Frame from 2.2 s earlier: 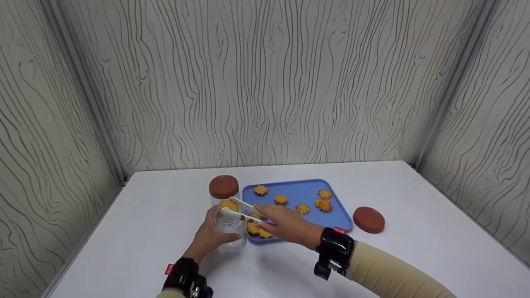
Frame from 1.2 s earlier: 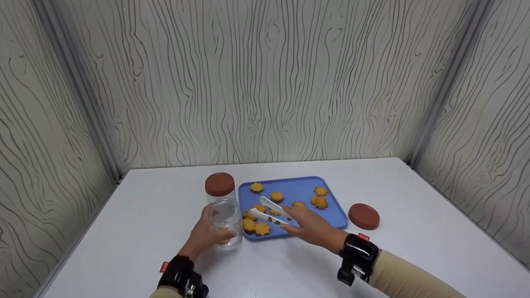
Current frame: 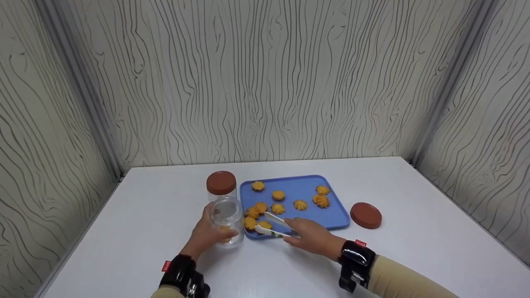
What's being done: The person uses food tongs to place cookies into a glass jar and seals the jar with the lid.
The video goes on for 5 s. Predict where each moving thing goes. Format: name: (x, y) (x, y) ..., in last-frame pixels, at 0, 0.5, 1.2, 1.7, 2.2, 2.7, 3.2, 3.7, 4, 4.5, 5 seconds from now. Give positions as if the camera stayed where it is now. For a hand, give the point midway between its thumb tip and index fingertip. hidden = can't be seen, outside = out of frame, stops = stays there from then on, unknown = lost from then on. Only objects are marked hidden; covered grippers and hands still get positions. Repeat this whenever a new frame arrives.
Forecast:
white food tongs: (279, 227) (278, 228) (281, 226) (282, 216) (278, 207) (273, 199) (267, 199) (253, 202) (248, 203) (244, 203) (242, 205)
orange flower-shaped cookie: (263, 227) (263, 227) (267, 222) (269, 211) (264, 202) (258, 192) (252, 193) (239, 195) (233, 197) (229, 198) (227, 198)
right hand: (289, 237) (288, 239) (292, 237) (295, 228) (291, 220) (287, 211) (282, 212) (268, 214) (262, 215) (259, 216) (256, 216)

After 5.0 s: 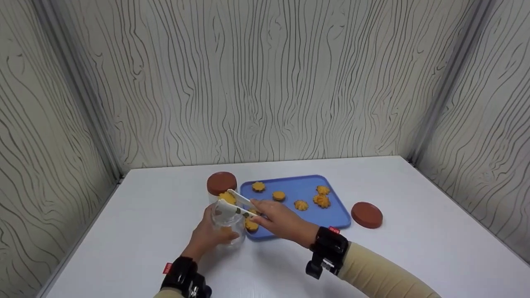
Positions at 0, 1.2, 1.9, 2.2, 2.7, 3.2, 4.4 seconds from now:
white food tongs: (243, 205) (271, 213) (274, 220) (273, 221) (270, 225) (269, 226) (274, 220)
orange flower-shaped cookie: (228, 199) (233, 236) stops
orange flower-shaped cookie: (252, 224) (252, 224) (252, 224) (252, 224) (252, 224) (252, 222) (258, 214)
right hand: (257, 216) (285, 223) (285, 230) (285, 231) (280, 234) (278, 238) (286, 230)

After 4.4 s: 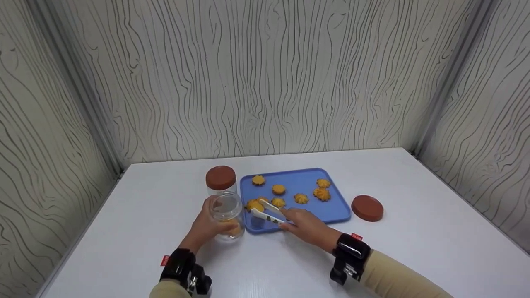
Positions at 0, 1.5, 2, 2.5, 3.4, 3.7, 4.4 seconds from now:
white food tongs: (273, 214) (269, 197) (260, 197) (251, 200) (243, 203) (242, 202) (266, 197)
orange flower-shaped cookie: (257, 208) (252, 190) (241, 190) (234, 194) (225, 197) (230, 223) (230, 223)
right hand: (285, 224) (285, 210) (275, 208) (267, 213) (259, 215) (258, 214) (279, 210)

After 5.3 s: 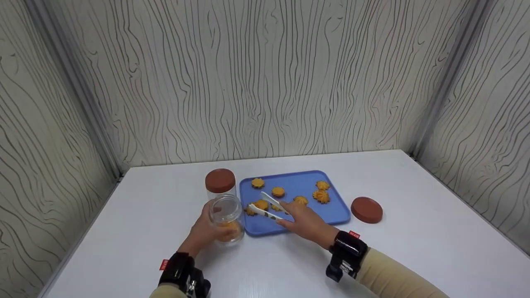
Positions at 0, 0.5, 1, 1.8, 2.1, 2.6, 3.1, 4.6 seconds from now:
right hand: (283, 219) (282, 221) (280, 223) (277, 224) (277, 225) (276, 224) (277, 221) (279, 231)

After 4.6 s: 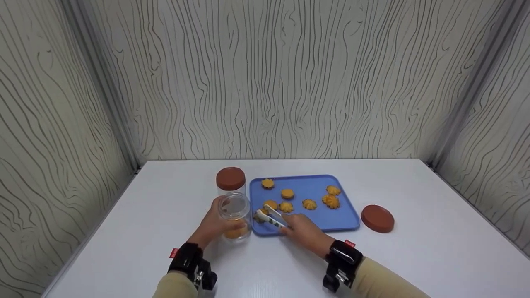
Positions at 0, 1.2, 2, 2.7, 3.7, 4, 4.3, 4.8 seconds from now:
white food tongs: (275, 218) (280, 202) (266, 196) (254, 196) (266, 200) (274, 202) (277, 204) (279, 208)
orange flower-shaped cookie: (262, 214) (268, 199) (254, 192) (242, 193) hidden hidden hidden hidden
right hand: (285, 233) (292, 215) (280, 209) (269, 211) (279, 213) (288, 216) (292, 218) (292, 221)

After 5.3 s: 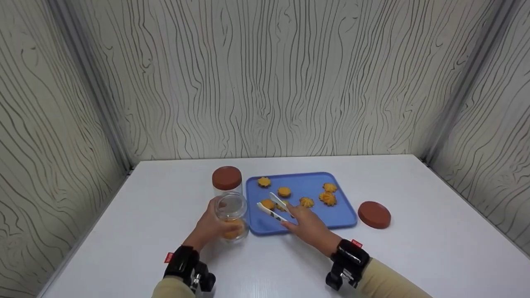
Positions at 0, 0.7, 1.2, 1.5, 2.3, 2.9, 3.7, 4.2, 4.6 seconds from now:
white food tongs: (277, 208) (279, 209) (278, 209) (277, 210) (279, 207) (283, 207) (287, 203) (283, 196) (279, 196)
orange flower-shaped cookie: (267, 204) (267, 204) (267, 204) (268, 205) (269, 202) (273, 201) (276, 196) (272, 189) (268, 188)
right hand: (290, 221) (291, 221) (289, 221) (289, 225) (291, 221) (296, 221) (300, 218) (298, 212) (293, 210)

